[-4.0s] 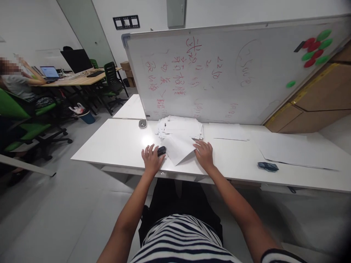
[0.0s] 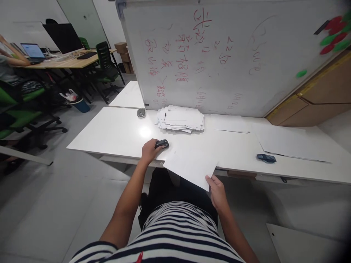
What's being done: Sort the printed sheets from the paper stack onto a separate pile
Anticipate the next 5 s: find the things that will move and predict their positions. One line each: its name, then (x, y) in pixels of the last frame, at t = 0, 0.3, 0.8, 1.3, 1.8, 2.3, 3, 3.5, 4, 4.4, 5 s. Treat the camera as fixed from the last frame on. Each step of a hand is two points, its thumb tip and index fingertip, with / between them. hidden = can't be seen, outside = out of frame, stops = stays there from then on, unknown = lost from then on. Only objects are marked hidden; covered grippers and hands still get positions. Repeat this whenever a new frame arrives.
set of white paper sheets: (191, 164) (186, 163) (186, 163) (179, 162) (178, 162) (201, 160) (235, 124) stops
left hand: (163, 146)/(159, 143) (164, 149)/(161, 145) (164, 150)/(162, 146) (166, 133)/(165, 137) (168, 133)/(166, 141) (159, 142)/(156, 148) stops
right hand: (206, 176)/(203, 171) (202, 172)/(199, 168) (201, 171)/(199, 168) (194, 165)/(192, 163) (194, 168)/(192, 166) (222, 165)/(221, 164) (242, 120)/(250, 117) (186, 128)/(188, 120) (186, 128)/(186, 121) (188, 128)/(185, 125) (188, 127)/(188, 123)

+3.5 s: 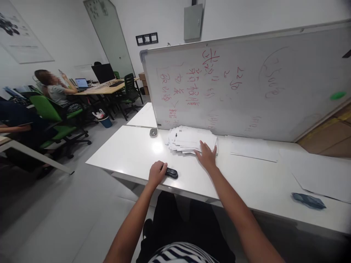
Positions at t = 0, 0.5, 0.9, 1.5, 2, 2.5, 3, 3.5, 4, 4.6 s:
printed sheets with black corner mark: hidden hidden hidden hidden hidden hidden (194, 137) (195, 136) (198, 137) (211, 128)
left hand: (166, 163)/(163, 170) (165, 164)/(163, 170) (165, 163)/(163, 170) (165, 163)/(163, 170) (165, 163)/(162, 170) (165, 163)/(163, 170) (165, 163)/(163, 170) (165, 163)/(163, 170) (171, 159)/(170, 157) (190, 149)/(190, 149)
right hand: (196, 150)/(199, 142) (197, 151)/(197, 143) (199, 151)/(196, 148) (199, 150)/(199, 146) (192, 148)/(195, 144) (193, 147)/(195, 143) (191, 147)/(197, 138) (196, 144)/(197, 143) (204, 142)/(204, 140) (218, 140)/(217, 137)

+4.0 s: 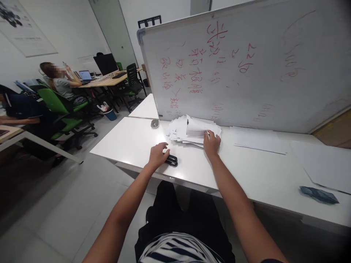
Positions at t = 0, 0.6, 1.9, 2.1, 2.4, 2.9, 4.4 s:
printed sheets with black corner mark: (201, 128) (215, 118) (210, 161) (216, 167) (209, 165) (213, 178) (185, 182)
left hand: (171, 149)/(171, 147) (192, 139)/(191, 140) (202, 162)/(202, 160) (205, 167)/(203, 166) (200, 169)/(197, 164) (188, 169)/(185, 159) (170, 149)/(171, 151)
right hand: (207, 132)/(207, 131) (221, 129)/(221, 127) (227, 160)/(221, 152) (234, 164)/(254, 148) (229, 169)/(233, 157) (228, 187)/(233, 182) (202, 185)/(202, 181)

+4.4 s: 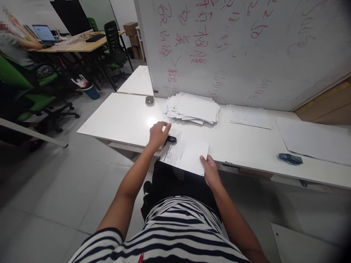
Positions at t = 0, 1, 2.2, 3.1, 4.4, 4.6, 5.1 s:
printed sheets with black corner mark: (185, 156) (230, 151) (247, 116) stops
right hand: (201, 157)/(200, 155) (247, 156)/(245, 154) (260, 111)/(265, 111) (206, 117)/(203, 118) (206, 118)/(204, 115) (203, 119)/(204, 114) (194, 115)/(199, 111)

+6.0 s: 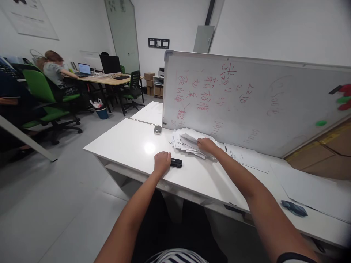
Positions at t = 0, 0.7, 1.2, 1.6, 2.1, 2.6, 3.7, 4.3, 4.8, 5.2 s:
black stapler: (174, 162) (172, 161) (172, 161) (172, 161) (172, 161) (172, 161) (190, 177) (185, 172) (192, 176) (188, 172)
set of white printed sheets: (197, 142) (210, 164) (213, 170) (213, 170) (207, 166) (217, 194) (202, 199) (205, 199) (212, 196) (238, 193)
left hand: (170, 153)/(169, 160) (194, 166)/(193, 164) (205, 168)/(196, 162) (199, 167)/(197, 165) (197, 168)/(195, 167) (190, 171)/(186, 162) (193, 182)/(194, 168) (205, 172)/(203, 163) (192, 178)/(191, 170) (187, 175)/(186, 166)
right hand: (199, 143)/(199, 144) (228, 168)/(219, 163) (222, 171)/(224, 167) (220, 174)/(225, 166) (220, 180)/(225, 174) (223, 208)/(222, 208) (212, 204)/(209, 203) (221, 204)/(216, 201) (234, 205)/(232, 201) (262, 210)/(261, 207)

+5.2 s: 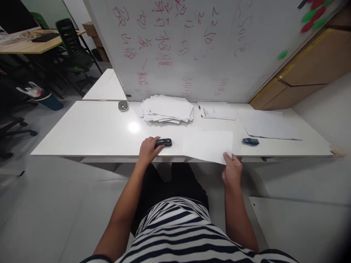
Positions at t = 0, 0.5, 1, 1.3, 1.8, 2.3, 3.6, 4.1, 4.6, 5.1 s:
black stapler: (162, 142) (163, 141) (161, 142) (162, 140) (162, 140) (162, 140) (162, 142) (163, 141) (146, 137) (145, 137)
set of white printed sheets: (208, 145) (223, 111) (218, 114) (218, 111) stops
set of white paper sheets: hidden hidden (173, 109) (173, 109) (174, 107) (176, 107) (178, 107) (179, 109) (172, 145) (178, 152)
left hand: (163, 145)/(160, 137) (163, 144)/(160, 137) (163, 143)/(158, 137) (163, 142)/(159, 136) (163, 142)/(159, 136) (163, 142)/(159, 136) (163, 143)/(159, 136) (164, 144)/(159, 137) (149, 143)/(144, 137) (162, 158)/(159, 158)
right hand: (226, 153)/(226, 150) (238, 112)/(238, 115) (211, 113)/(210, 111) (208, 106)/(206, 103) (189, 114)/(184, 115) (185, 119)/(184, 114) (193, 112)/(191, 111) (195, 113)/(194, 108) (193, 157)/(184, 159) (200, 168)/(194, 165)

